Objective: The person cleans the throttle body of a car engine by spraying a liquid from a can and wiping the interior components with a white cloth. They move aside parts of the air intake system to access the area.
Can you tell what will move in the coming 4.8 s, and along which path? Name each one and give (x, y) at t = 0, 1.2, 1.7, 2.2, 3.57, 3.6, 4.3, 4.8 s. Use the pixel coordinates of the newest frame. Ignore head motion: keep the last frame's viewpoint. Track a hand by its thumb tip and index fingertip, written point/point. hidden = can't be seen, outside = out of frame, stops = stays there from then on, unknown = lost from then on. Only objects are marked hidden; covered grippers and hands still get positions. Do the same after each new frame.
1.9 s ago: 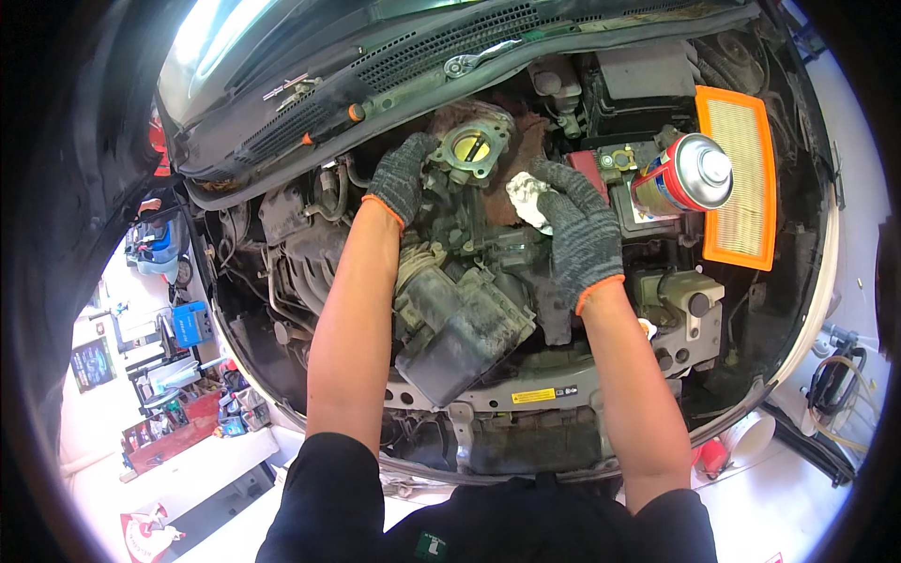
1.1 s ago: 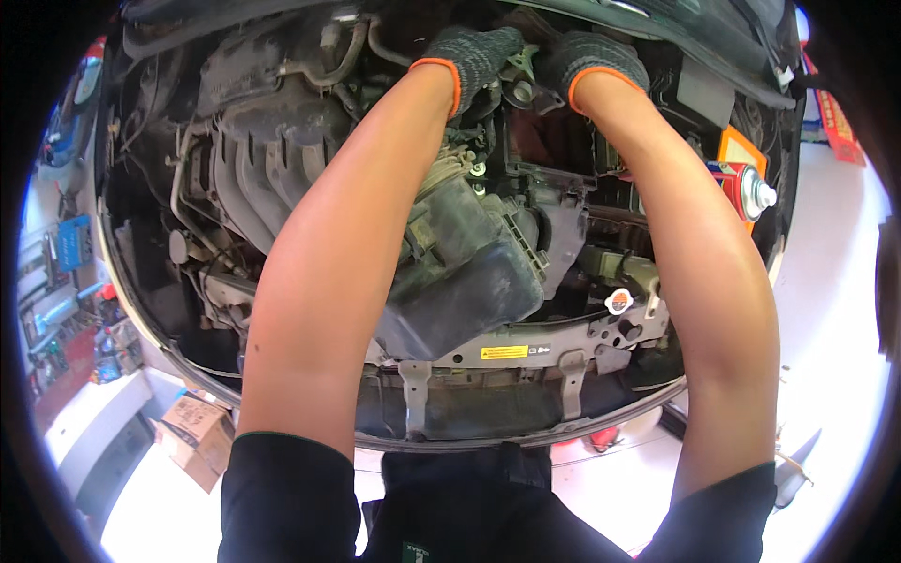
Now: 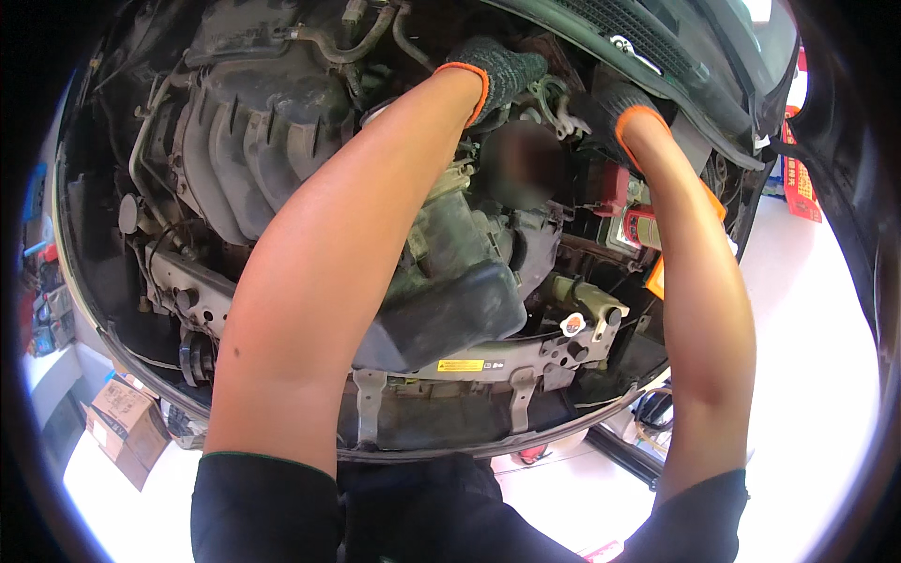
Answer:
red aerosol spray can: (662, 231) (662, 231) (676, 228) (580, 260) (577, 182) (578, 184) (581, 204) (569, 219)
stained white cloth: (572, 122) (705, 278) (698, 270) (691, 262) stops
metal throttle body: (549, 96) (517, 78) (526, 88) (540, 97) (539, 92) (539, 94) (527, 99) (523, 89)
left hand: (545, 67)/(519, 67) (472, 45)/(474, 45) (500, 47)/(495, 52) (521, 60)/(508, 72) (524, 56)/(511, 62) (525, 56)/(511, 60) (511, 46)/(504, 58) (501, 75)/(498, 66)
right hand: (574, 106)/(593, 96) (703, 288)/(710, 283) (676, 230)/(731, 230) (605, 247)/(627, 178) (561, 157)/(589, 97) (563, 157)/(592, 98) (582, 167)/(608, 110) (578, 194)/(606, 131)

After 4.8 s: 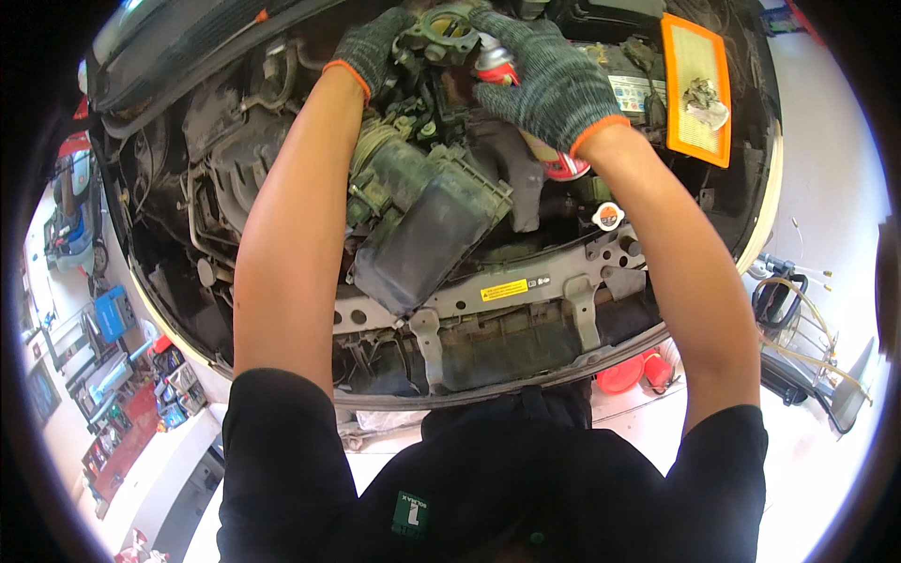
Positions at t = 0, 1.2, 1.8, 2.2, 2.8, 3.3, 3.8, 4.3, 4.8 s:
red aerosol spray can: (527, 113) (498, 76) (526, 63) (536, 61) hidden hidden (659, 67) stops
stained white cloth: (705, 104) (705, 104) (705, 104) (705, 104) (705, 104) (705, 104) (705, 104) (715, 103) (477, 19)
metal throttle body: (445, 31) (422, 42) (431, 36) (452, 31) (464, 28) (449, 32) (433, 36) (449, 31) (443, 35)
left hand: (415, 33)/(415, 27) (388, 25)/(394, 32) (401, 39)/(404, 31) (426, 36)/(425, 21) (435, 33)/(435, 25) (434, 27)/(434, 18) (382, 32)/(390, 34) (409, 25)/(412, 24) (401, 16)/(411, 29)
right hand: (492, 86)/(490, 20) (458, 52)/(439, 18) (470, 43)/(462, 7) (488, 36)/outside unknown

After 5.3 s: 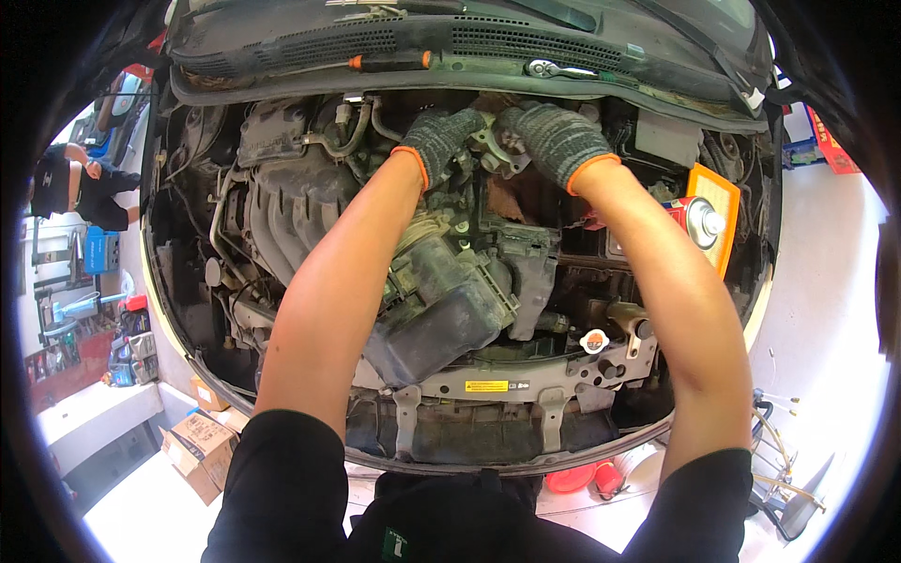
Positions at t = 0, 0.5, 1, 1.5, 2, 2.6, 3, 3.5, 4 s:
stained white cloth: (508, 127) hidden hidden hidden hidden (537, 146) (566, 155) (548, 135) (519, 127)
metal throttle body: (496, 144) (493, 141) (498, 143) (494, 143) (508, 143) stops
left hand: (479, 113)/(482, 126) (477, 116)/(478, 127) (482, 118)/(482, 132) (483, 117)/(476, 134) (499, 118)/(489, 129) stops
right hand: (523, 135)/(513, 127) (527, 136)/(528, 126) (537, 144)/(514, 131) (524, 154)/(524, 140) (529, 151)/(526, 146) (549, 156)/(542, 166) (573, 159)/(562, 159) (549, 138)/(559, 120) (532, 133)/(539, 117)

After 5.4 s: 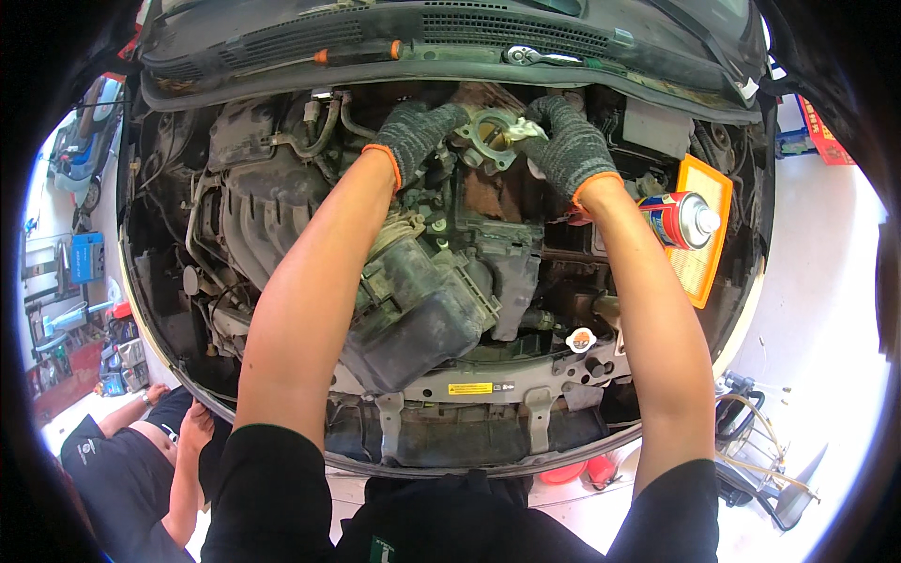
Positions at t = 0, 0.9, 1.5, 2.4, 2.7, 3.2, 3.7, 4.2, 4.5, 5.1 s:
red aerosol spray can: (672, 221) (672, 221) (672, 221) (672, 221) (672, 221) (672, 221) (672, 221) (672, 221) (677, 213) (565, 289)
stained white cloth: (525, 131) (506, 124) (501, 137) (506, 118) (516, 124) (505, 131) (538, 248) (699, 258) stops
left hand: (460, 107)/(455, 124) (470, 112)/(460, 117) (468, 113)/(448, 118) (462, 115)/(444, 119) (479, 117)/(463, 121) (469, 119)/(460, 107) (453, 115)/(456, 126) (453, 114)/(457, 122) (451, 113)/(454, 121) (455, 104)/(455, 117)
right hand: (519, 144)/(529, 120) (529, 128)/(521, 105) (521, 143)/(513, 121) (504, 151)/(506, 149) (511, 155)/(519, 152) (511, 147)/(508, 161) (559, 276)/(543, 278) (701, 287)/(736, 261) (664, 211)/(715, 196) (570, 269)/(564, 184)

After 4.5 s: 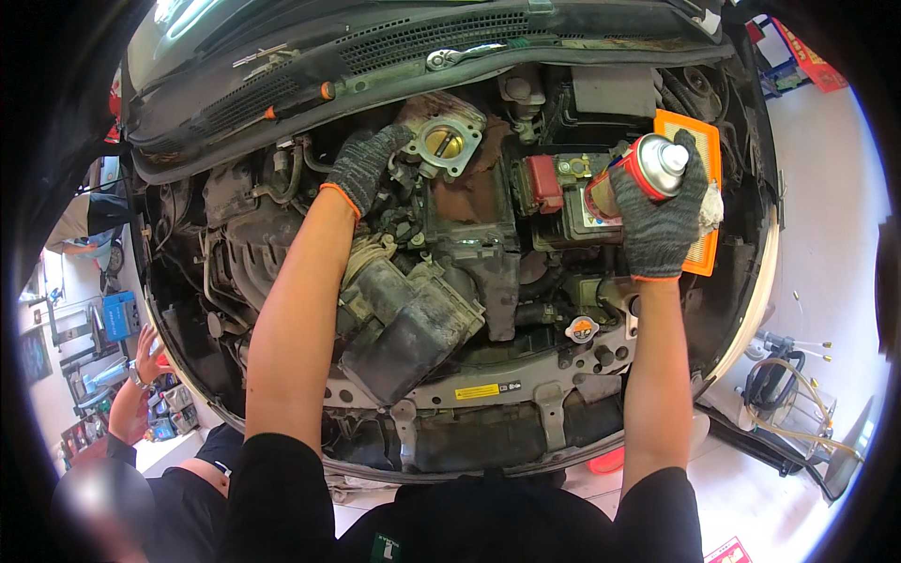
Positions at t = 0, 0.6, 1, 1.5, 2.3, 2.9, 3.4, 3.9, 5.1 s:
red aerosol spray can: (636, 176) (517, 286) (493, 206) (483, 213) (510, 221) (517, 212) (518, 261) (522, 268) (495, 199)
metal throttle body: (443, 144) (441, 142) (438, 142) (438, 145) (445, 143) (449, 127) (464, 128) (457, 119) (443, 127)
left hand: (401, 131)/(409, 137) (400, 122)/(407, 133) (408, 125)/(414, 131) (405, 129)/(412, 128) (410, 130)/(413, 128) (404, 117)/(412, 120) (438, 122)/(423, 125) (434, 107)/(429, 102) (410, 120)/(407, 134)
right hand: (628, 176)/(684, 145) (518, 265)/(508, 176) (468, 192)/(464, 133) (453, 196)/(458, 130) (477, 193)/(481, 128) (483, 188)/(488, 117) (510, 214)/(516, 151) (520, 225)/(526, 169) (457, 176)/(457, 107)

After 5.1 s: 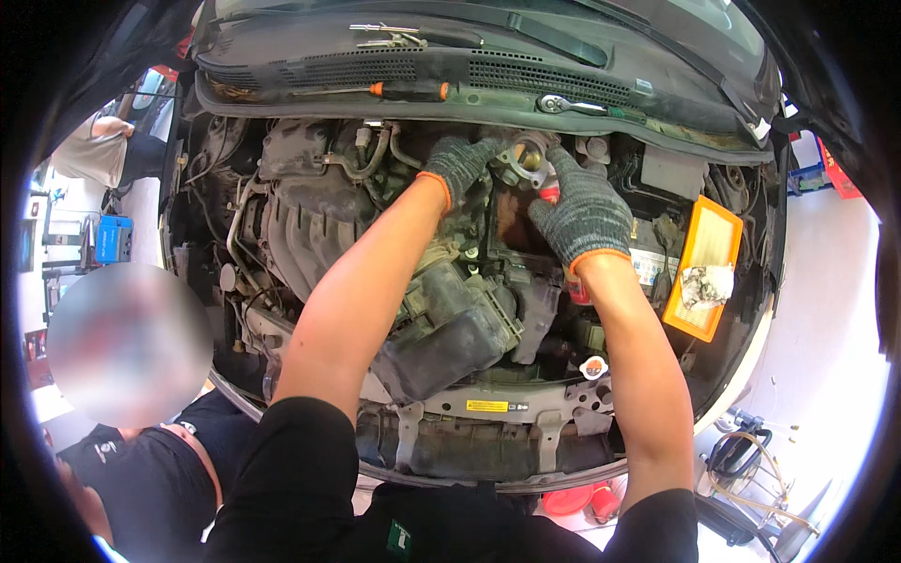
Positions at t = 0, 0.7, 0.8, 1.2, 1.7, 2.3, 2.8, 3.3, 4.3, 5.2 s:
red aerosol spray can: (566, 236) (708, 269) (696, 256) (666, 262) stops
stained white cloth: (707, 286) (707, 286) (707, 286) (707, 286) (706, 276) (551, 149) (522, 157) (534, 147) (514, 163) (531, 170)
metal throttle body: (525, 159) (513, 153) (513, 153) (501, 148) (503, 151) (519, 158) (516, 159) (514, 162) stops
left hand: (501, 143)/(488, 154) (477, 139)/(481, 141) (477, 142)/(481, 142) (453, 153)/(475, 133) (465, 150)/(477, 130) (485, 143)/(496, 132) (500, 143)/(495, 142) (501, 145)/(492, 133) (503, 147)/(497, 121) (499, 147)/(491, 121)
right hand: (541, 207)/(555, 148) (680, 255)/(754, 239) (676, 246)/(742, 234) (650, 251)/(706, 239) (710, 287)/(736, 281) (559, 165)/(573, 140) (541, 176)/(538, 161) (528, 173)/(531, 157) (520, 185)/(519, 186) (540, 171)/(547, 184)

